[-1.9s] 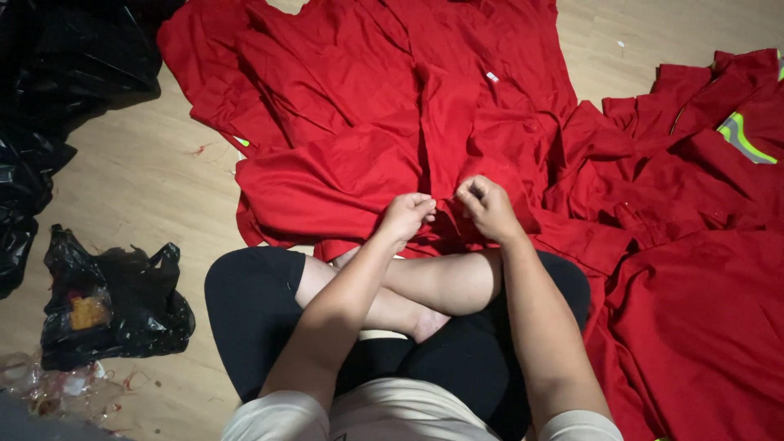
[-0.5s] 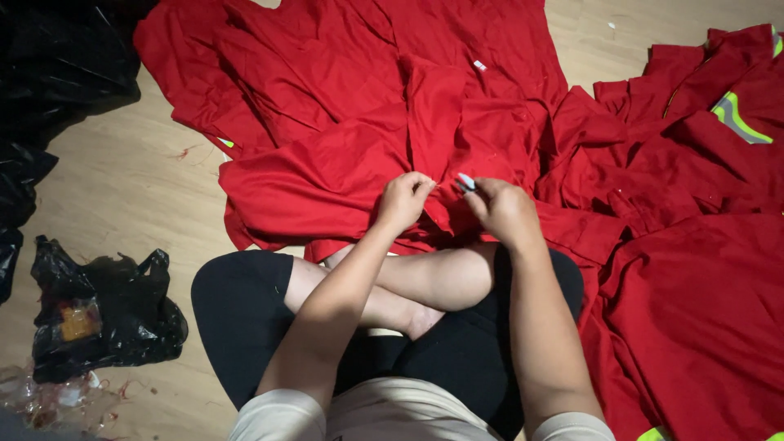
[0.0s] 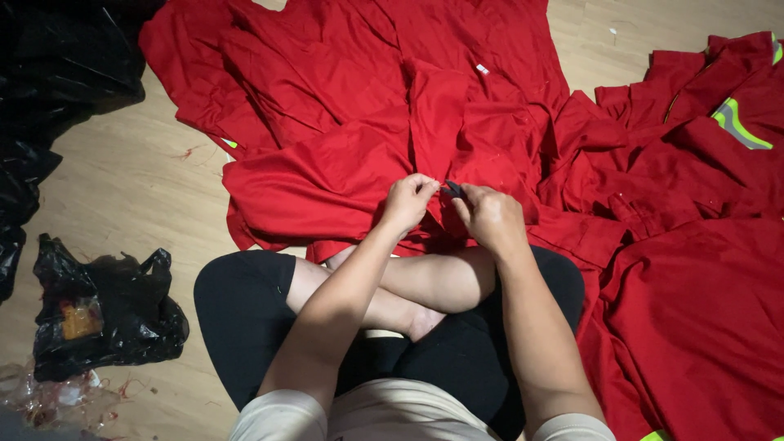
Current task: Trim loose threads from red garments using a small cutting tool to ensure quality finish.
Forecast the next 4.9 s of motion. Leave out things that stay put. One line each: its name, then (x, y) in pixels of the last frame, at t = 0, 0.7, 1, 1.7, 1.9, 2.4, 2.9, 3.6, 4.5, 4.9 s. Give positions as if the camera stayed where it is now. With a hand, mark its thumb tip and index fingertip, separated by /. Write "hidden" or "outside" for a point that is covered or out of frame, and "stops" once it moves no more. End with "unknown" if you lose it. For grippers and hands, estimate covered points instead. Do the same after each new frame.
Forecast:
small black thread snips: (456, 190) (446, 193) (434, 193) (460, 190) (445, 200) (516, 156) (520, 159) (515, 158) (507, 156) (496, 163)
left hand: (436, 184)/(437, 185) (415, 180)/(420, 183) (415, 180)/(419, 183) (425, 194)/(426, 192) (414, 193)/(416, 192) (428, 185)/(428, 178) (467, 172)/(467, 168) (480, 170)/(479, 171) (467, 163)/(466, 167) (462, 164)/(463, 168)
right hand: (456, 203)/(460, 188) (451, 204)/(452, 190) (441, 204)/(440, 191) (460, 202)/(463, 187) (454, 207)/(455, 196) (501, 152)/(504, 156) (503, 159)/(506, 162) (498, 163)/(500, 165) (489, 166)/(491, 168) (498, 174)/(503, 159)

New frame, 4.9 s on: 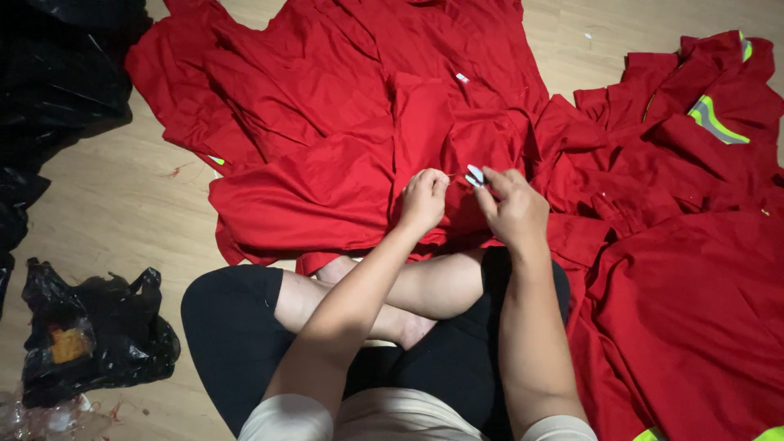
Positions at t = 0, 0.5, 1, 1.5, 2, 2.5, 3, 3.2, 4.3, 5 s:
small black thread snips: (475, 178) (465, 189) (465, 188) (495, 174) (488, 174) (490, 172) (485, 174) (490, 171) (479, 192) (482, 191)
left hand: (444, 179)/(446, 183) (446, 180)/(447, 185) (444, 180)/(446, 183) (441, 163)/(439, 153) (468, 185)/(468, 183) (456, 179)/(458, 178) (459, 182)/(458, 186) (441, 173)/(445, 175) (459, 177)/(460, 176) (458, 177)/(459, 174)
right hand: (478, 189)/(483, 173) (468, 198)/(471, 187) (469, 196)/(471, 188) (479, 179)/(489, 168) (469, 188)/(480, 172) (473, 186)/(480, 172) (467, 187)/(477, 174) (471, 187)/(480, 172) (481, 201)/(489, 191) (482, 200)/(487, 192)

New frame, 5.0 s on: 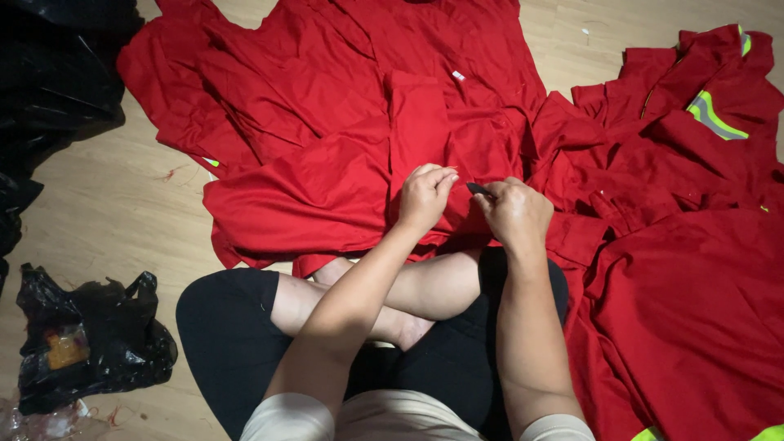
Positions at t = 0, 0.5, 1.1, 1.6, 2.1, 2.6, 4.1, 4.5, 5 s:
small black thread snips: (479, 190) (490, 182) (480, 174) (481, 173) (479, 174) (464, 188) (482, 181) (485, 176) (487, 171)
left hand: (455, 176)/(456, 173) (456, 183)/(459, 177) (454, 188)/(454, 192) (458, 189)/(458, 183) (450, 180)/(450, 183) (445, 176)/(445, 178) (461, 207)/(461, 204) (466, 203)/(461, 202) (452, 193)/(452, 193)
right hand: (480, 199)/(484, 190) (468, 184)/(484, 166) (465, 189)/(477, 163) (465, 189)/(477, 164) (464, 188)/(472, 168) (465, 197)/(469, 185) (468, 197)/(476, 185) (466, 190)/(475, 179) (471, 187)/(479, 177)

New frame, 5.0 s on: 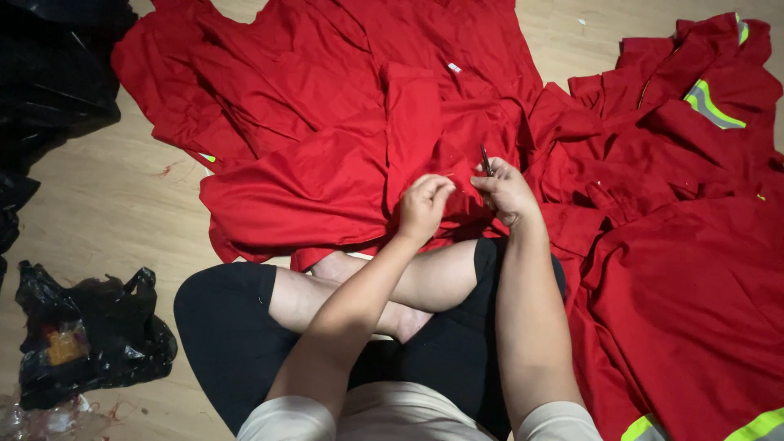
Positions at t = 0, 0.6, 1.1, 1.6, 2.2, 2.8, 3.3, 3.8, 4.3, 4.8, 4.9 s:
small black thread snips: (486, 163) (486, 165) (501, 190) (483, 205) (478, 203) (486, 208) (474, 203) (519, 163) (496, 161) (513, 154) (511, 154)
left hand: (451, 186)/(451, 186) (458, 186)/(458, 190) (460, 194)/(461, 188) (466, 192)/(465, 194) (462, 189)/(462, 190) (472, 199)/(470, 196) (462, 194)/(462, 194) (389, 170)/(392, 169) (390, 197)/(390, 200) stops
right hand: (470, 179)/(478, 169) (469, 178)/(477, 170) (495, 203)/(501, 185) (485, 219)/(488, 202) (482, 215)/(482, 203) (488, 224)/(489, 206) (478, 219)/(478, 201) (512, 176)/(512, 172) (481, 174)/(491, 167) (498, 163)/(509, 159) (496, 163)/(507, 159)

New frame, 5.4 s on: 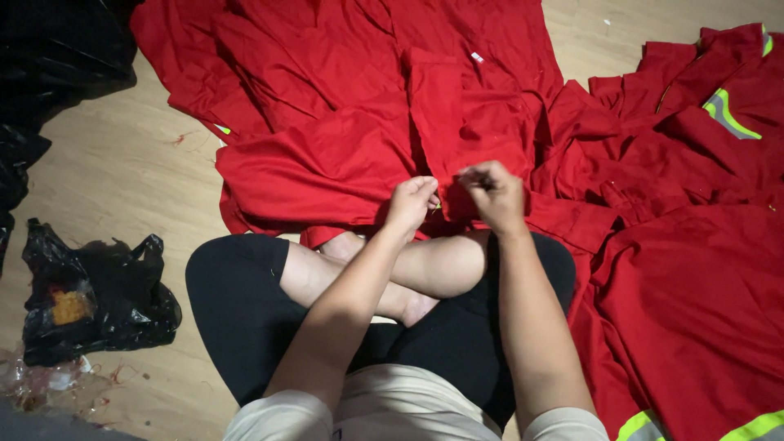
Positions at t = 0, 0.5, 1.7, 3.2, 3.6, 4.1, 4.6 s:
small black thread snips: (474, 179) (444, 192) (489, 178) (476, 181) (403, 204) (414, 210) (486, 166)
left hand: (435, 181)/(440, 181) (440, 180)/(444, 183) (446, 212)/(445, 212) (366, 203)/(360, 191) (364, 213)/(361, 204) (399, 232)/(394, 213) (379, 200)/(378, 201)
right hand: (467, 179)/(466, 173) (454, 186)/(446, 185) (463, 185)/(475, 181) (446, 189)/(455, 181) (380, 219)/(387, 208) (392, 225)/(401, 212) (476, 180)/(480, 170)

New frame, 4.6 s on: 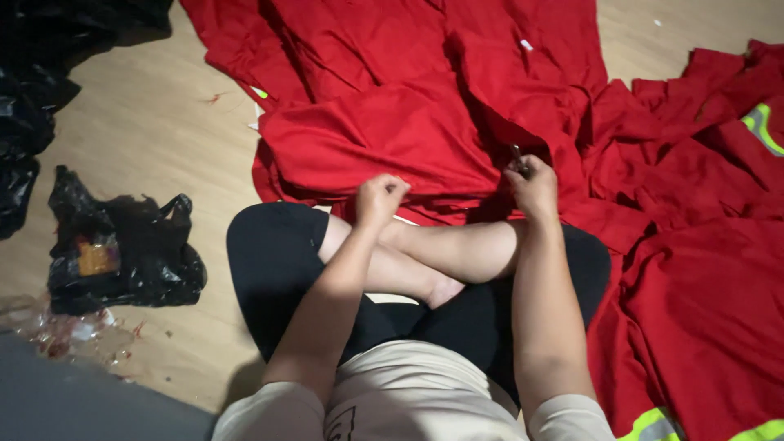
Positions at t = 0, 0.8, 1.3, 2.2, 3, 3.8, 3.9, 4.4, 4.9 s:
small black thread snips: (518, 162) (511, 164) (501, 178) (527, 174) (510, 173) (503, 174) (502, 175) (500, 182) (501, 182)
left hand: (406, 185)/(404, 186) (410, 171)/(411, 167) (420, 186)/(422, 183) (460, 219)/(457, 218) (441, 184)/(443, 185) (458, 177)/(458, 169) (465, 174)/(470, 148) (412, 143)/(411, 139) (387, 190)/(382, 184)
right hand: (506, 175)/(511, 165) (502, 167)/(500, 164) (492, 182)/(499, 179) (514, 154)/(523, 156) (506, 187)/(514, 154) (480, 180)/(499, 161) (478, 183)/(496, 166) (480, 185)/(494, 178) (483, 188)/(495, 181)

